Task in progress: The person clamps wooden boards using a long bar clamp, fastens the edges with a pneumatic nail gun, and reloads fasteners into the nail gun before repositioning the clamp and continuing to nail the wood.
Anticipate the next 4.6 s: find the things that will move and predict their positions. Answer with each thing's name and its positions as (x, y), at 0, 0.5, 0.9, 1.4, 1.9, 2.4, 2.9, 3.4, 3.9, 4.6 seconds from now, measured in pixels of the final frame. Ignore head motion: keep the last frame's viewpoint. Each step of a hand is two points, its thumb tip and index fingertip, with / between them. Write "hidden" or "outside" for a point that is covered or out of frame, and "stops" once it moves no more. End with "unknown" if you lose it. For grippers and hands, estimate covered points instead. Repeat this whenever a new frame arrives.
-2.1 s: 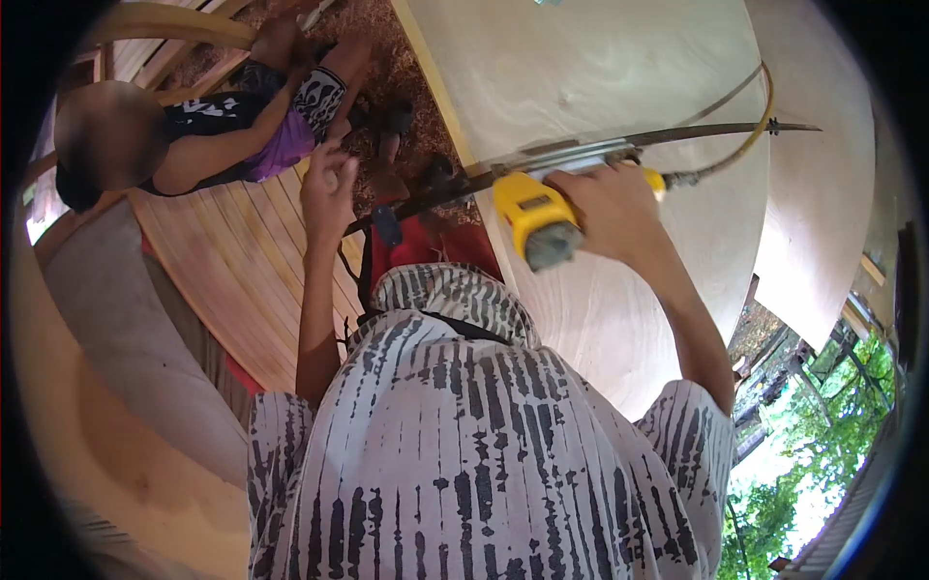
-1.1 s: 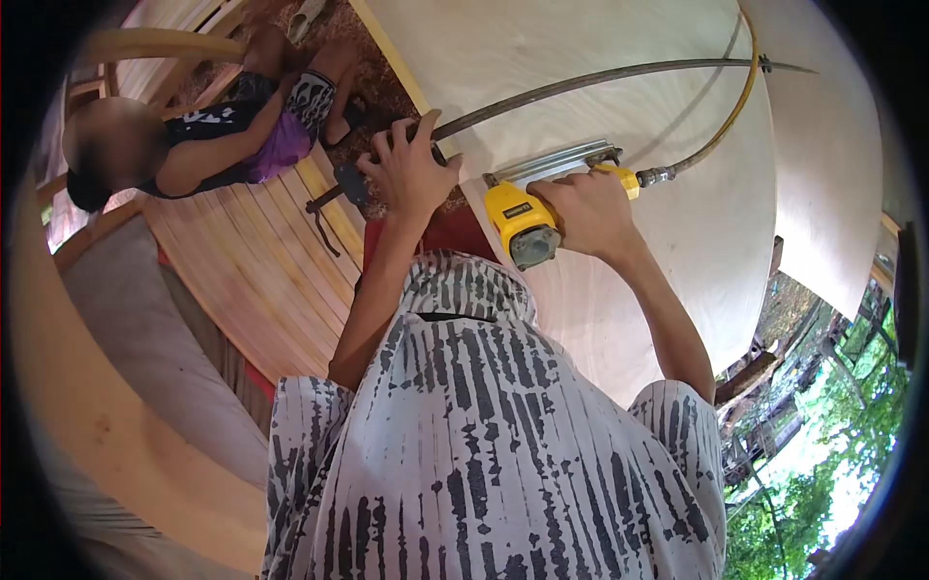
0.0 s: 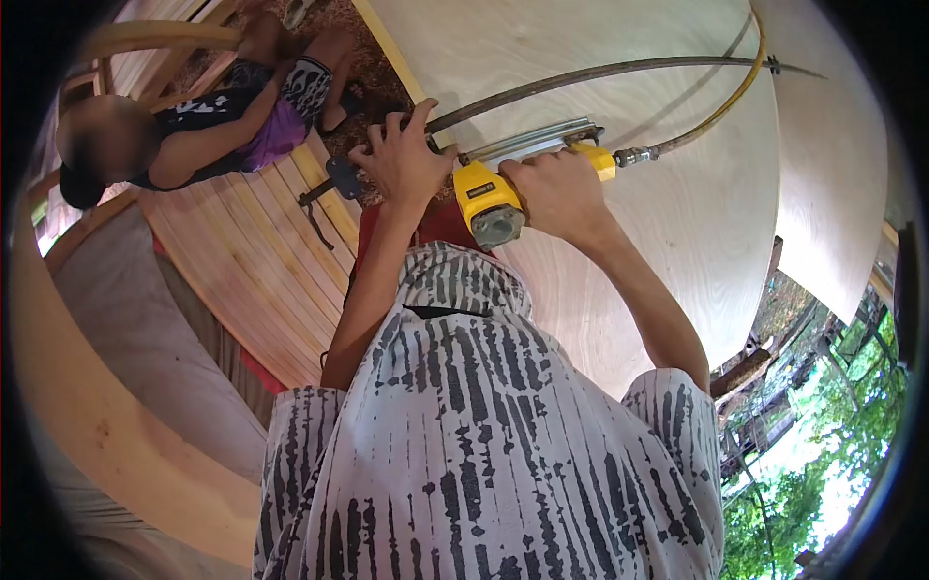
yellow pneumatic nail gun: (515, 181) (517, 178) (520, 177) (522, 178) (524, 178) (524, 174) (567, 193) (597, 215) (541, 169) (531, 173)
yellow air hose: (743, 87) (748, 82) (749, 79) (748, 77) (752, 76) (753, 70) (763, 93) (774, 124) (755, 87) (754, 84)
left hand: (450, 147)/(432, 103) (452, 145)/(433, 102) (452, 145)/(435, 102) (450, 146)/(434, 104) (453, 145)/(437, 103) (452, 144)/(436, 101) (455, 182)/(440, 147) (486, 165)/(471, 108) (473, 141)/(447, 84) (469, 145)/(444, 87)
right hand: (513, 198)/(512, 176) (517, 196)/(515, 171) (517, 195)/(515, 169) (517, 198)/(513, 171) (521, 194)/(515, 166) (519, 193)/(513, 167) (566, 211)/(560, 180) (598, 232)/(590, 202) (546, 195)/(532, 160) (534, 191)/(525, 167)

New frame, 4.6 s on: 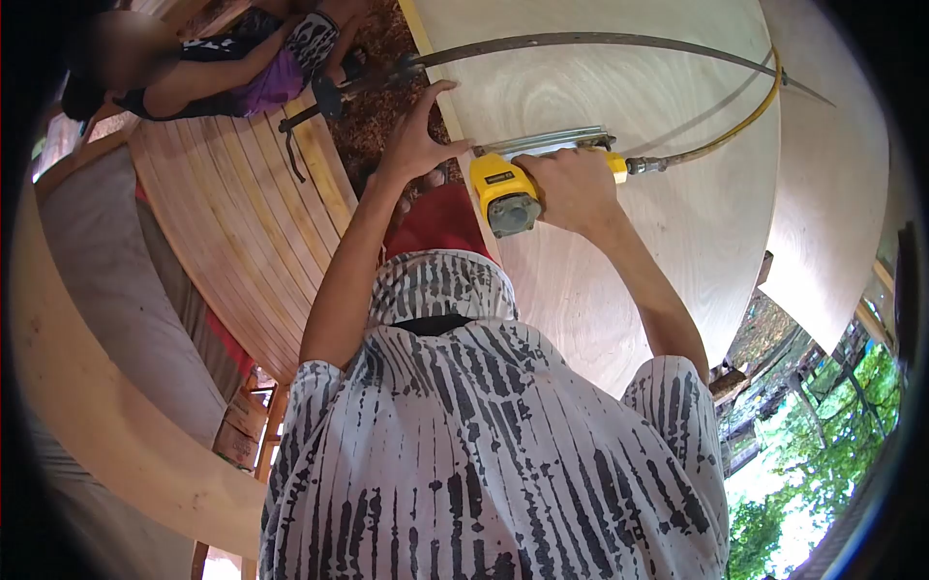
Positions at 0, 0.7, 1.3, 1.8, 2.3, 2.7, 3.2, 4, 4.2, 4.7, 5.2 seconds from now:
yellow pneumatic nail gun: (530, 177) (531, 179) (532, 177) (533, 179) (533, 179) (533, 178) (591, 216) (561, 215) (540, 181) (531, 177) (532, 174)
yellow air hose: (755, 113) (752, 111) (748, 109) (749, 111) (754, 105) (749, 110) (769, 143) (746, 133) (739, 102) stops
left hand: (471, 144)/(454, 84) (471, 144)/(455, 85) (472, 147)/(454, 88) (474, 149)/(456, 89) (472, 148)/(456, 87) (468, 144)/(450, 88) (478, 187)/(472, 141) (477, 147)/(461, 87) (473, 129)/(457, 69) (473, 136)/(455, 72) (473, 137)/(456, 76)
right hand: (530, 195)/(524, 170) (531, 202)/(520, 167) (530, 197)/(522, 169) (529, 200)/(523, 172) (527, 201)/(522, 171) (531, 199)/(525, 170) (586, 235)/(582, 203) (557, 230)/(556, 207) (535, 200)/(531, 173) (525, 193)/(522, 167) (527, 189)/(525, 162)

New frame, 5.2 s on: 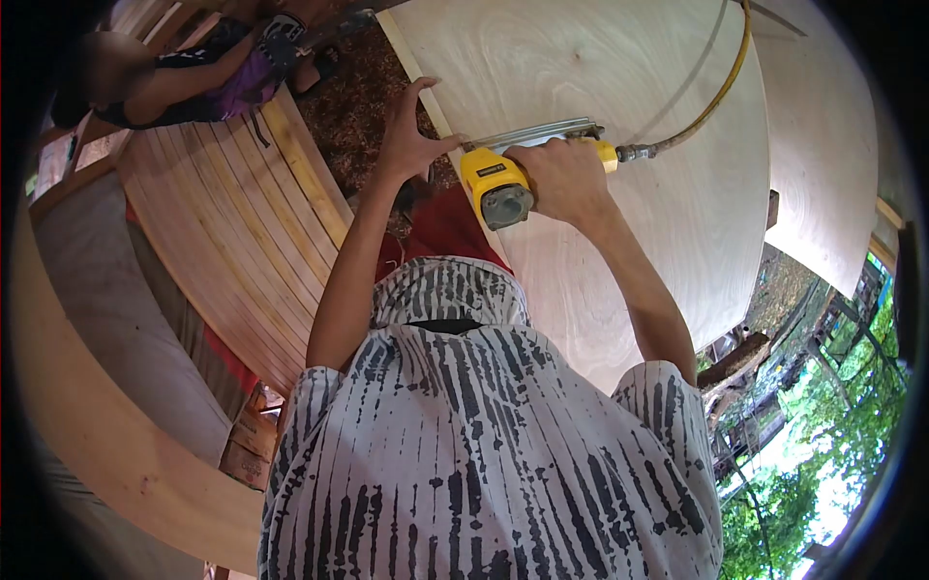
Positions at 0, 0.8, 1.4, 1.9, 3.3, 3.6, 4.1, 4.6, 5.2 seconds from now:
yellow pneumatic nail gun: (521, 171) (571, 223) (567, 227) (594, 259) (641, 403) (662, 328) (701, 318) (679, 323) (657, 318)
yellow air hose: (730, 78) (740, 110) (729, 114) (702, 101) (560, 214) (587, 207) (624, 153) (614, 150) (590, 122)
left hand: (461, 140)/(435, 81) (473, 184)/(458, 133) (473, 176)/(450, 120) (463, 179)/(445, 136) (477, 165)/(465, 114) (511, 215)/(505, 164) (596, 294)/(625, 227) (581, 294)/(595, 244) (567, 288)/(576, 243)
right hand: (518, 187)/(513, 161) (572, 239)/(566, 214) (565, 241)/(559, 219) (573, 273)/(561, 234) (629, 406)/(641, 395) (628, 326)/(636, 323) (690, 301)/(698, 274) (665, 305)/(672, 284) (641, 306)/(646, 280)

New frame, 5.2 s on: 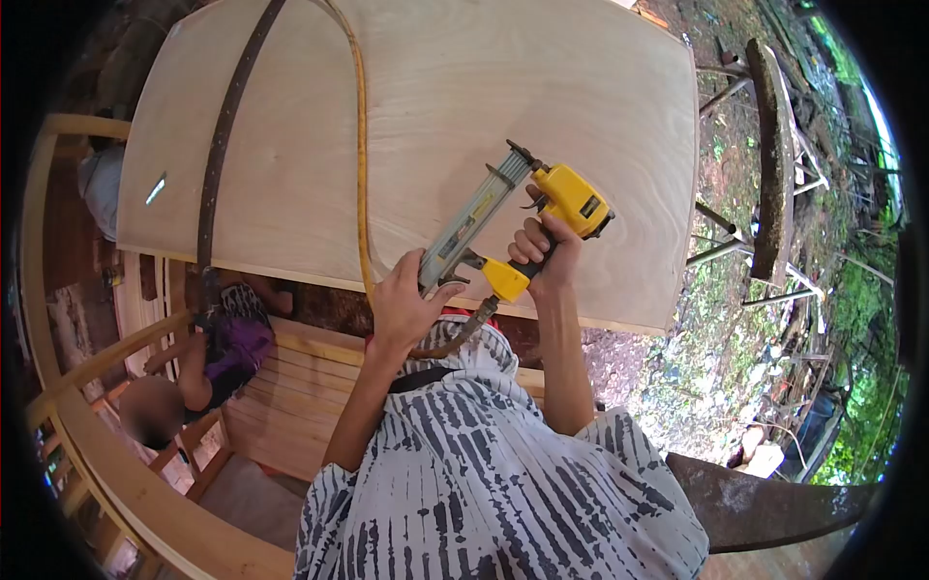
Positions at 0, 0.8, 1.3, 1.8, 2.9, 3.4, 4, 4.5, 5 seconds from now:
yellow pneumatic nail gun: (523, 222) (488, 238) (510, 225) (534, 226) (545, 225) stops
yellow air hose: (363, 167) (294, 188) (303, 170) (355, 132) (301, 148) stops
long strip of nails: (155, 188) (155, 188) (155, 188) (150, 193) (178, 204) (189, 177) (234, 172) (256, 203) (230, 194)
left hand: (462, 286)/(425, 254) (414, 290)/(405, 261) (342, 252)/(340, 248) (153, 202)/(146, 197) (193, 211)/(196, 211) (205, 181)/(208, 170) (239, 173)/(243, 176) (282, 200)/(283, 197) (243, 198)/(249, 179)
right hand: (546, 213)/(528, 188) (542, 221)/(521, 209) (551, 209)/(531, 198) (557, 237)/(561, 238) (199, 190)/(208, 194) (215, 173)/(224, 174) (296, 185)/(304, 179) (285, 201)/(300, 201) (351, 176)/(360, 176)

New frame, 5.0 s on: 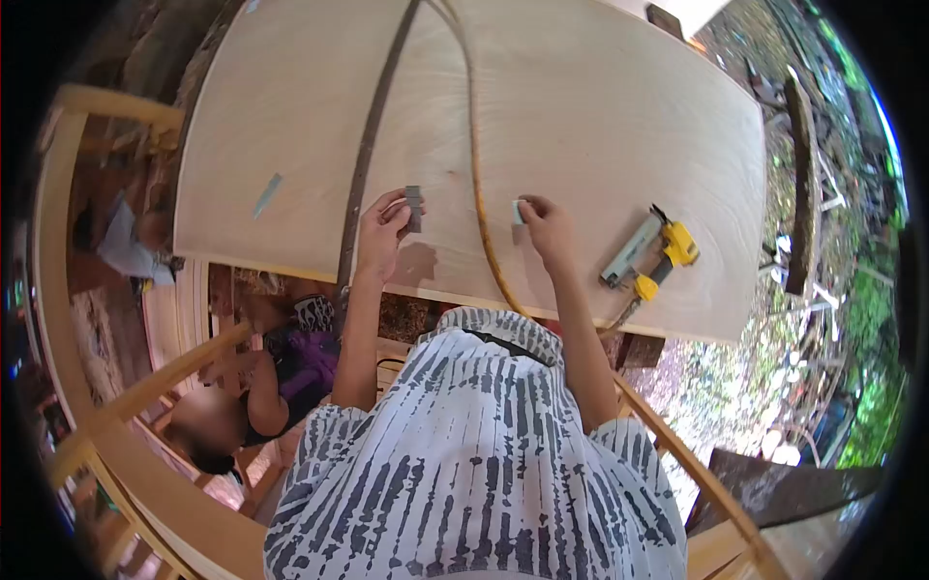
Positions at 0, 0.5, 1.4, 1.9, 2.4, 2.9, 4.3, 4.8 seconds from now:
yellow pneumatic nail gun: (653, 252) (653, 252) (637, 239) (628, 244) (637, 240) (635, 245) (641, 236) (641, 236)
long strip of nails: (414, 207) (620, 267) hidden hidden hidden hidden (655, 222) (662, 221)
left hand: (408, 211)/(411, 192) (577, 248)/(580, 227) (587, 279)/(597, 255) (571, 296)/(581, 270) (580, 289)/(582, 263) (594, 282)/(597, 254) (611, 214)/(609, 206) (616, 216)/(615, 210)
right hand: (518, 203)/(516, 202) (586, 265)/(592, 250) (647, 232)/(653, 222) (632, 216)/(641, 204) (619, 226)/(632, 210) (623, 225)/(633, 213) (624, 234)/(627, 232) (623, 233)/(625, 227)

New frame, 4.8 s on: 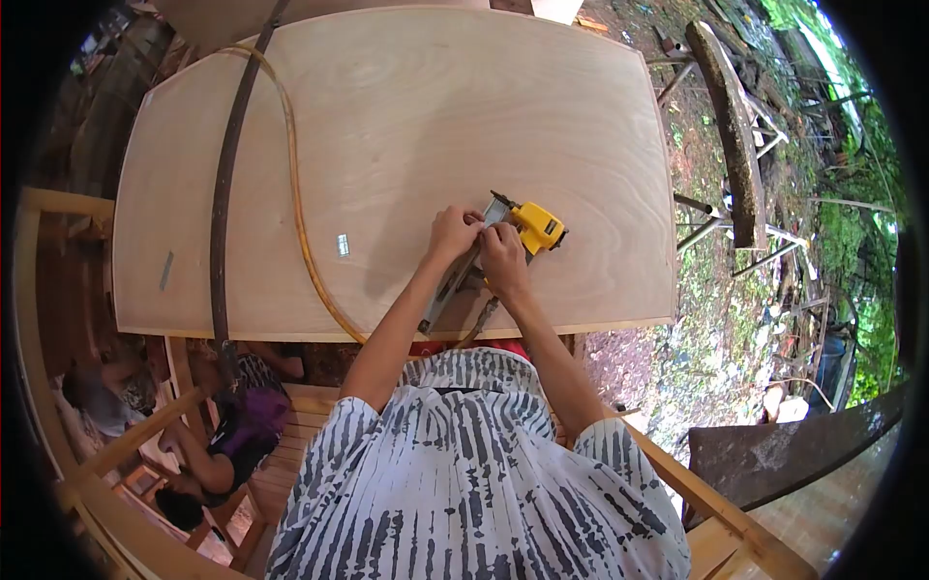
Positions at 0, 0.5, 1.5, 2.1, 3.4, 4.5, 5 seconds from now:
left hand: (481, 223)/(480, 217) (475, 226)/(476, 217) (477, 225)/(486, 208) (482, 226)/(481, 219) (438, 283)/(429, 258) (487, 232)/(479, 216) (453, 273)/(448, 252)
right hand: (485, 240)/(485, 233) (482, 234)/(482, 228) (486, 235)/(493, 211) (486, 231)/(490, 200) (521, 214)/(529, 198) (550, 210)/(551, 208) (533, 189)/(537, 191)

